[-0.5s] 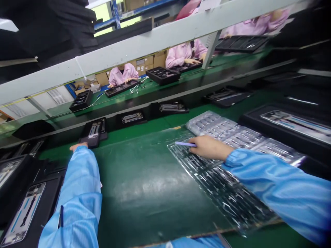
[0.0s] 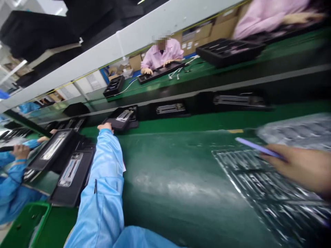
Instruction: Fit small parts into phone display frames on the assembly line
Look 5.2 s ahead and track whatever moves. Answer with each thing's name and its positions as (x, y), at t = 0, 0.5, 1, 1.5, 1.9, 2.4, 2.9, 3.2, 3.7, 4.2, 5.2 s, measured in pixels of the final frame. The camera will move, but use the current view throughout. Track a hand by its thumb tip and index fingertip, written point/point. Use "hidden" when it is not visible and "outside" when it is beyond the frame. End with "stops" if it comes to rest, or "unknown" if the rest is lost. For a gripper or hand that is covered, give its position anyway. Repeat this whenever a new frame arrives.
purple plastic pry tool: (226, 166) (204, 184) (188, 199) (190, 195) (210, 209) (204, 210) (194, 207) (191, 206) (194, 213) (196, 217) (215, 192)
black tray with phone frame: (121, 118) (175, 194) (172, 195) (172, 195) (180, 197) (179, 197) (181, 197) (181, 198) (181, 198) (182, 198) (178, 197)
left hand: (108, 116)/(105, 119) (143, 178)/(132, 171) (191, 210)/(191, 210) (177, 189)/(183, 191) (157, 181)/(160, 179) (177, 206)/(179, 197) (180, 210)/(180, 199) (181, 211)/(179, 199) (179, 210)/(179, 200) stops

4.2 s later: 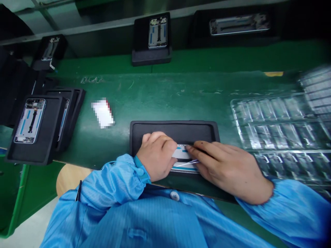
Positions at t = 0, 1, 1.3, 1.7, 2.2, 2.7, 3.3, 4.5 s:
purple plastic pry tool: (189, 163) (230, 144) (225, 146) (229, 149) (215, 157) (219, 153) hidden hidden
black tray with phone frame: (175, 146) (173, 147) (173, 147) (174, 147) (174, 147) (173, 147) (175, 150) (147, 18)
left hand: (173, 157)/(175, 150) (171, 156)/(173, 149) (171, 156)/(173, 149) (172, 157)/(174, 150) (172, 157)/(174, 150) (172, 156)/(173, 149) (129, 132)/(127, 131) (119, 129)/(121, 130)
right hand: (194, 154)/(185, 147) (198, 144)/(194, 146) (194, 145)/(191, 149) (194, 145)/(191, 148) (190, 148)/(187, 150) (192, 147)/(189, 149) unknown

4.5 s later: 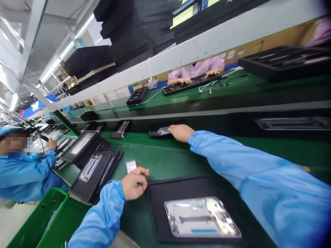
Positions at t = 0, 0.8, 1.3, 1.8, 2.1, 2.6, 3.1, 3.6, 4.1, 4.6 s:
purple plastic pry tool: hidden outside outside outside (238, 238) outside outside outside outside outside
black tray with phone frame: (161, 132) (170, 146) stops
black tray with phone frame: (194, 210) outside outside outside outside outside outside outside outside outside
left hand: (144, 188)/(145, 189) (175, 201)/(186, 205) (152, 183)/(153, 183) (159, 191)/(156, 189) (218, 243)/(212, 231) (209, 231)/(208, 230) (198, 227)/(202, 216) (180, 215)/(184, 210) (176, 216)/(183, 215) (172, 215)/(184, 218)
right hand: (167, 134)/(168, 130) outside unknown

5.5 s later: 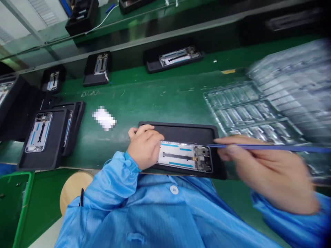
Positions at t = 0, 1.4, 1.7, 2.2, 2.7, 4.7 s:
purple plastic pry tool: (269, 147) (227, 158) (225, 158) (227, 157) (226, 156) hidden
black tray with phone frame: (180, 149) (181, 147) (181, 147) (181, 147) (181, 147) (178, 125)
left hand: (158, 142)/(164, 140) (174, 147)/(179, 148) (174, 148)/(179, 148) (174, 149)/(180, 148) (175, 149)/(180, 148) (135, 111)/(132, 109)
right hand: (219, 148)/(208, 141) (198, 149)/(197, 149) stops

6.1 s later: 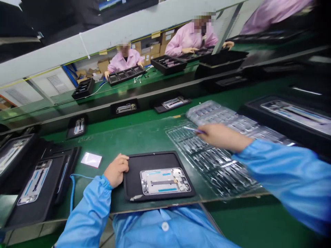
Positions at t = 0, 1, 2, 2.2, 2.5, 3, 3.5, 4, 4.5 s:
purple plastic pry tool: (195, 130) (192, 138) (177, 201) (181, 205) (178, 183) (171, 184) (172, 184) (177, 180) (171, 189)
small flex cable part: hidden (186, 149) (163, 175) (167, 178) hidden hidden hidden hidden hidden
left hand: (122, 168)/(126, 174) (155, 165)/(153, 162) (158, 173)/(150, 165) (163, 177)/(155, 166) (156, 175)/(152, 166) (157, 186)/(155, 172) (157, 186)/(155, 173) stops
right hand: (199, 129)/(199, 132) (182, 145)/(188, 153) (167, 182)/(156, 175) (173, 184)/(159, 181) (171, 173)/(167, 171) (173, 173)/(169, 174) (171, 173)/(169, 174) (177, 176)/(170, 173) (176, 179)/(170, 176)

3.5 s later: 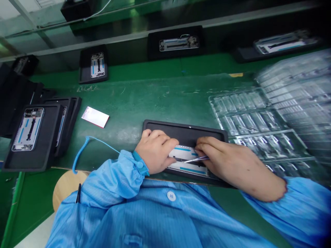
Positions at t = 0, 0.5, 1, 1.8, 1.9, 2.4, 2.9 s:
purple plastic pry tool: (195, 160) (204, 158) (192, 164) (261, 164) (277, 164) (239, 156) (238, 155)
right hand: (200, 149)/(194, 149) (206, 153)/(195, 147) (204, 156)/(194, 150) unknown

